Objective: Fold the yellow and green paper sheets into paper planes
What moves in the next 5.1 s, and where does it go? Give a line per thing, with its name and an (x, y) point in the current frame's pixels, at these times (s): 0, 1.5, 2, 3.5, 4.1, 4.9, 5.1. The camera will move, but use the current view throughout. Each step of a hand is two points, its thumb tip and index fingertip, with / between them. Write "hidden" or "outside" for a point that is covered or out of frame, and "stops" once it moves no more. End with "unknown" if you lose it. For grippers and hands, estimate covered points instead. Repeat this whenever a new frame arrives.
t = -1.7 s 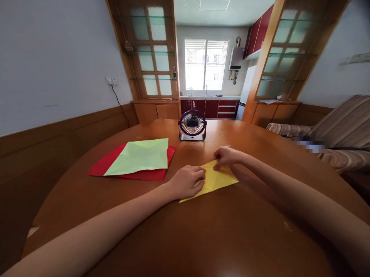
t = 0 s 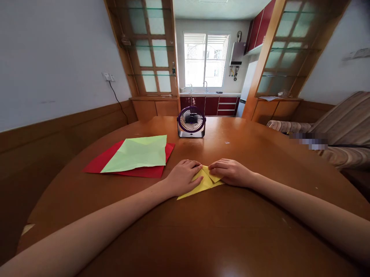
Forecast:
left hand: (203, 177)/(204, 169) (203, 180)/(210, 174) (202, 179)/(208, 172) (204, 182)/(208, 168) (205, 182)/(206, 167) (204, 183)/(206, 170) (204, 183)/(212, 178)
right hand: (218, 174)/(210, 175) (220, 186)/(209, 185) (220, 193)/(209, 190) (220, 191)/(210, 190) (220, 192)/(210, 190) (220, 190)/(211, 189) (221, 189)/(211, 189)

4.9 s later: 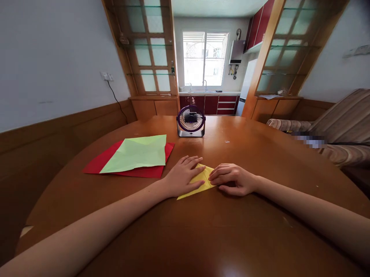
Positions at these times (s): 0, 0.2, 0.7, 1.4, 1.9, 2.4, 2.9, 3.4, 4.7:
yellow paper sheet: (203, 179) (205, 182) (206, 182) (207, 181) (209, 180) (212, 179) (212, 179) (207, 181) (206, 179)
left hand: (204, 182)/(206, 169) (204, 183)/(212, 177) (204, 183)/(212, 179) stops
right hand: (221, 189)/(211, 188) (221, 189)/(211, 189) (221, 190)/(211, 189) (216, 176)/(207, 173) (222, 177)/(214, 178) (240, 182)/(237, 185) (234, 173)/(229, 177) (215, 177)/(211, 178) (222, 182)/(211, 181)

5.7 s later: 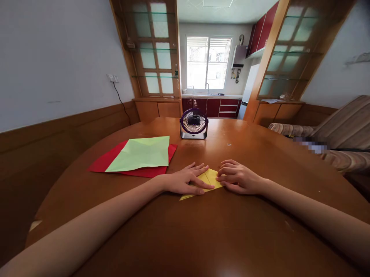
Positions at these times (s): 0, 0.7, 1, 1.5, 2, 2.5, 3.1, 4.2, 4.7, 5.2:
yellow paper sheet: (209, 180) (207, 181) (206, 183) (206, 183) (205, 182) (203, 186) (206, 186) (207, 175) (201, 168) (204, 163)
left hand: (204, 194)/(214, 188) (204, 193)/(214, 188) (203, 184)/(210, 173) (203, 176)/(210, 175) (204, 172)/(204, 173) (201, 175)/(202, 166) (202, 173)/(201, 168) (196, 172)/(199, 172) (192, 173)/(194, 174) (195, 170)/(193, 167)
right hand: (224, 184)/(217, 184) (222, 187)/(215, 188) (222, 190)/(214, 191) (222, 186)/(214, 185) (219, 179)/(212, 177) (212, 175)/(206, 172) (210, 164)/(205, 164) (209, 173)/(204, 174) (212, 177)/(204, 176) (205, 170)/(206, 173)

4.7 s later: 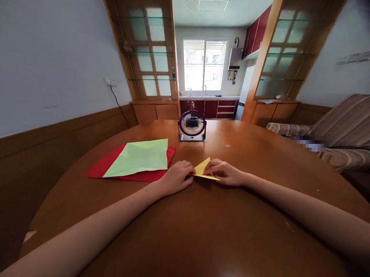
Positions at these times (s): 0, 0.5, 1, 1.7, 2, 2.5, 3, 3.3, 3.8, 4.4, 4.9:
yellow paper sheet: (201, 170) (204, 166) (203, 166) (203, 164) (202, 163) (201, 164) (202, 164) (202, 164) (203, 163) (202, 162) (204, 159)
left hand: (192, 176)/(194, 177) (195, 173)/(192, 170) (194, 173)/(189, 171) (192, 174)/(190, 172) (192, 176)/(194, 171) (193, 176)/(192, 170) (194, 174)/(192, 166) (194, 175)/(195, 171) (194, 175)/(193, 169) (198, 174)/(194, 162) (202, 171)/(196, 167)
right hand: (212, 179)/(204, 178) (205, 173)/(206, 175) (206, 172)/(215, 170) (206, 171)/(214, 166) (206, 171)/(213, 166) (206, 171)/(211, 166) (207, 171)/(211, 166) (208, 171)/(211, 167) (208, 171)/(210, 168) (208, 170)/(211, 167) (208, 168)/(208, 158)

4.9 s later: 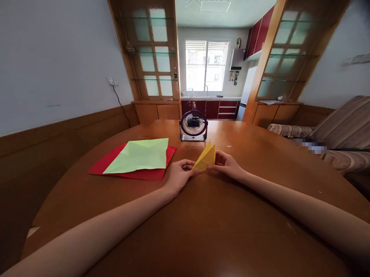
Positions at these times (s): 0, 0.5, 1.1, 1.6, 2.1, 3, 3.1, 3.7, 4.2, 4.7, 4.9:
yellow paper sheet: (205, 158) (208, 160) (207, 170) (207, 173) (205, 173) (203, 176) (204, 177) (205, 177) stops
left hand: (203, 171)/(198, 166) (200, 165)/(200, 164) (203, 168)/(205, 168) (209, 175)/(208, 170) (203, 166)/(204, 170) (196, 171)/(202, 168) (195, 173)/(204, 169) (207, 197)/(206, 170) (208, 204)/(212, 177) (209, 202)/(209, 170) (210, 202)/(210, 172)
right hand: (209, 168)/(209, 158) (209, 167)/(207, 162) (210, 162)/(209, 163) (209, 161)/(209, 164) (210, 163)/(211, 163) (209, 170)/(209, 172) (210, 170)/(209, 172) (211, 169)/(210, 171) (216, 160)/(210, 162) (221, 174)/(212, 175) (220, 174)/(212, 175)

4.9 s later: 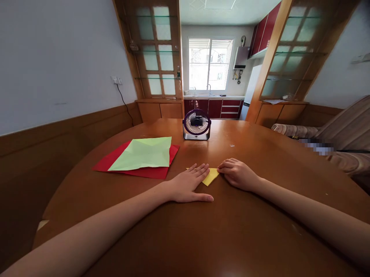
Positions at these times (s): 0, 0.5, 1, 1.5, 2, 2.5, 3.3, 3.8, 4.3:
yellow paper sheet: (210, 175) (209, 176) (207, 176) (206, 175) (204, 175) (206, 176) (208, 175) (206, 176) (201, 177)
left hand: (213, 201)/(213, 171) (211, 194)/(213, 171) (209, 191)/(206, 166) (205, 184)/(196, 164) (204, 183)/(192, 163) (204, 185)/(203, 171) (199, 176)/(202, 170) (196, 173)/(201, 169) (192, 173)/(197, 171)
right hand: (223, 173)/(215, 175) (225, 178)/(214, 179) (225, 178)/(214, 179) (226, 178)/(215, 179) (220, 180)/(203, 173) (221, 179)/(208, 174) (230, 170)/(226, 170) (210, 171)/(205, 167) (202, 176)/(202, 172)

